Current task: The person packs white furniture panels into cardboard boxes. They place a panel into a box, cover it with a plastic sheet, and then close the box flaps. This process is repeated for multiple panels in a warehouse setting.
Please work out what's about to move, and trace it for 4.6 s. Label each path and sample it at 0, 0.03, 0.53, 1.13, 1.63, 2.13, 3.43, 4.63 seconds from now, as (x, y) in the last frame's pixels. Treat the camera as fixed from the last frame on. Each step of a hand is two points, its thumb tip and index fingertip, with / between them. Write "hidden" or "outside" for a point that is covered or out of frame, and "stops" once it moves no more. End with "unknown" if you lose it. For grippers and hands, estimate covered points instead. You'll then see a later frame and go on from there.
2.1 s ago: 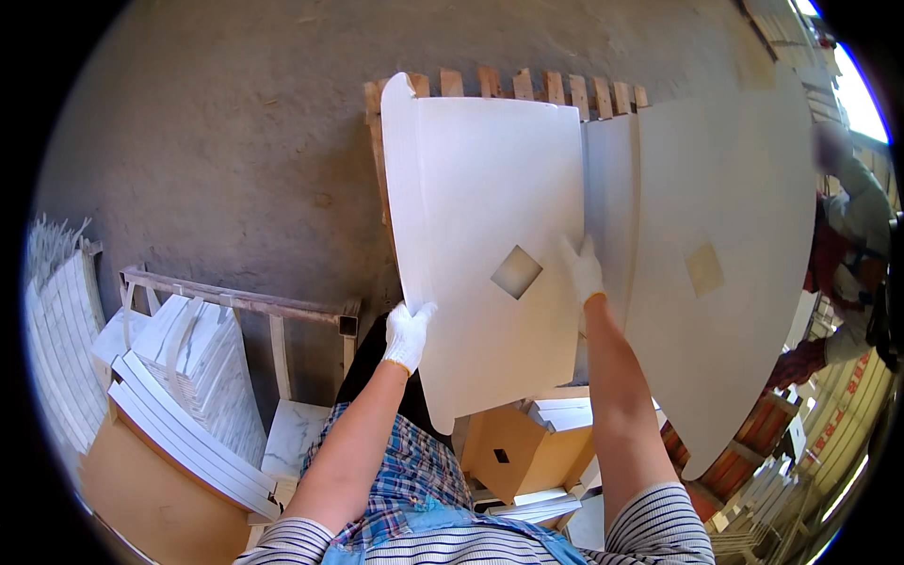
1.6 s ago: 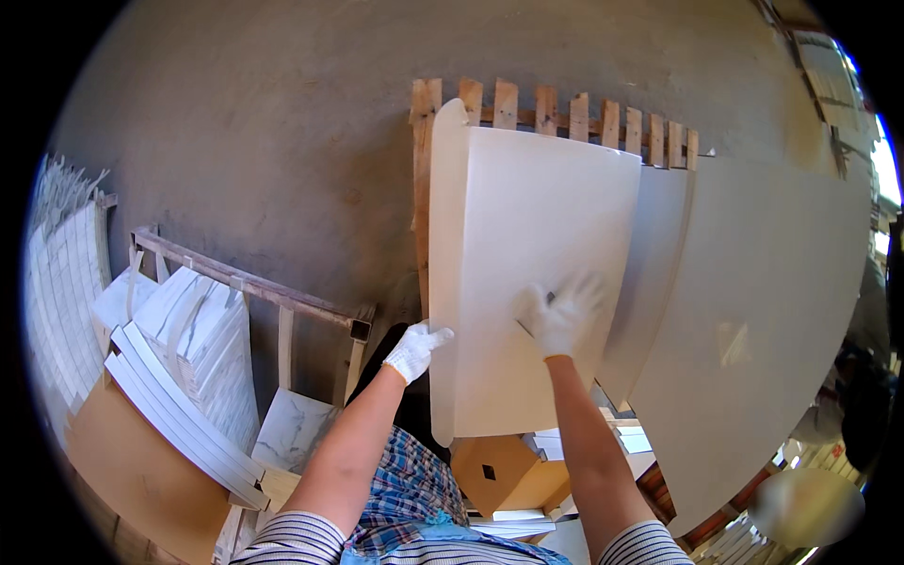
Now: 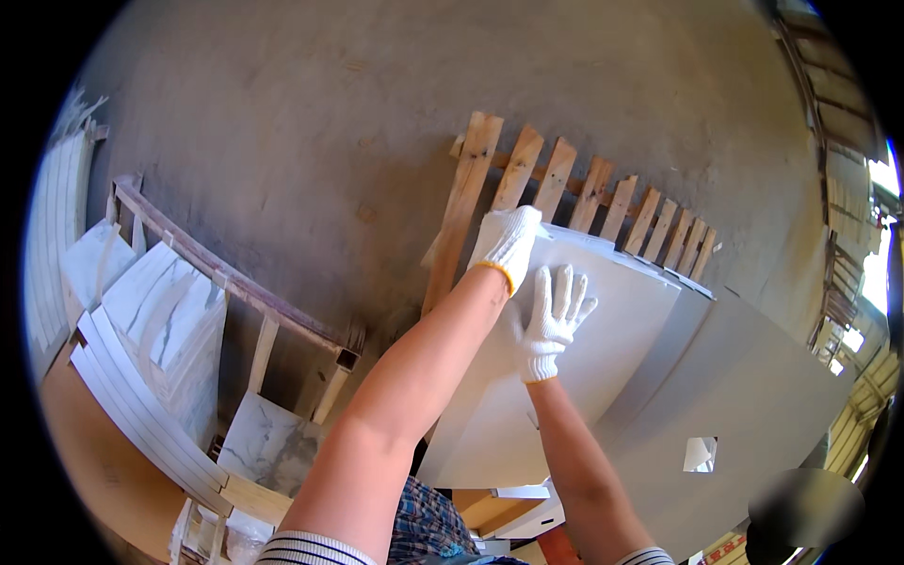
white cardboard box with diamond cutout lid: (544, 360) (546, 361) (559, 353) (559, 354) (563, 356) (559, 373) (516, 390) (507, 388)
left hand: (534, 209)/(539, 220) (533, 211)/(537, 222) (531, 223)/(534, 235) (536, 216)/(524, 232) (518, 242)/(515, 223) (529, 234)/(533, 213) (485, 367)/(483, 351) (496, 349)/(492, 341)
right hand: (516, 305)/(544, 272) (513, 305)/(542, 273) (498, 311)/(531, 278) (489, 308)/(522, 275) (512, 301)/(536, 269) (522, 290)/(539, 262) (428, 470)/(419, 445) (428, 448)/(427, 441)

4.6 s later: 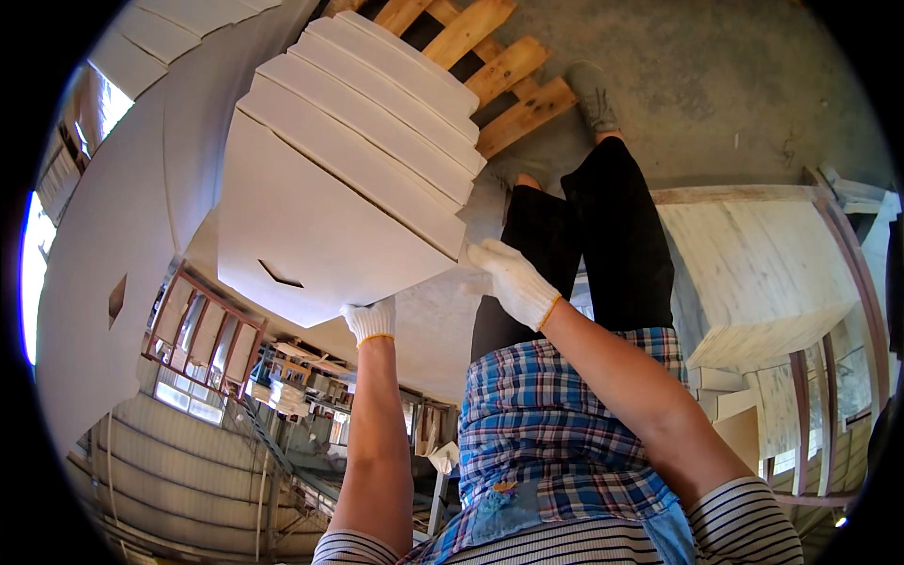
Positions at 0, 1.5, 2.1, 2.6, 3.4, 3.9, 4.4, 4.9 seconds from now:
white cardboard box with diamond cutout lid: (346, 184) (352, 187) (339, 201) (320, 244) (319, 237) (321, 232) (336, 209) (326, 215)
left hand: (344, 284)/(349, 265) (369, 275)/(382, 248) (377, 285)/(398, 246) (342, 289)/(359, 253) (333, 308)/(361, 289) (330, 311)/(353, 295) (380, 267)/(408, 263) (413, 284)/(432, 299)
right hand: (474, 245)/(464, 251) (488, 270)/(483, 277) (500, 265)/(494, 268) (309, 199)/(262, 181) (371, 289)/(332, 268) (406, 295)/(381, 306) (503, 358)/(514, 318) (788, 274)/(785, 239)

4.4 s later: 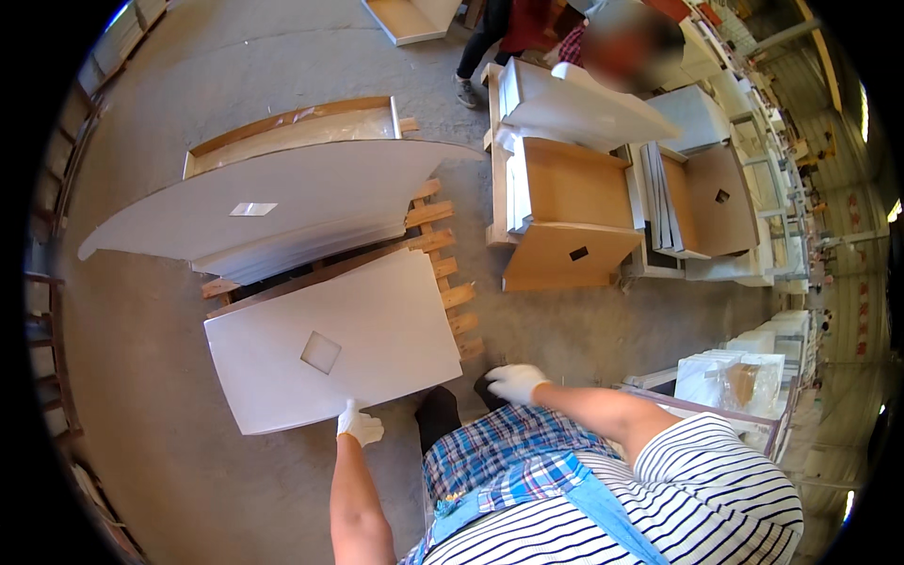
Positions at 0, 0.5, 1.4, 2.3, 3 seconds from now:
white cardboard box with diamond cutout lid: (336, 343) (353, 332) (353, 332) (353, 332) hidden
cardboard box with brown interior and diamond cutout lid: (572, 212) (572, 212) (573, 208) (619, 177) (712, 144)
left hand: (347, 399)/(367, 406) (407, 390)/(415, 403) (532, 212)/(513, 215) (576, 181)/(570, 187) (668, 185)/(670, 193)
right hand: (495, 388)/(492, 380) (596, 345)/(592, 344) (620, 407)/(613, 411) (624, 334)/(618, 332) (718, 261)/(702, 251)

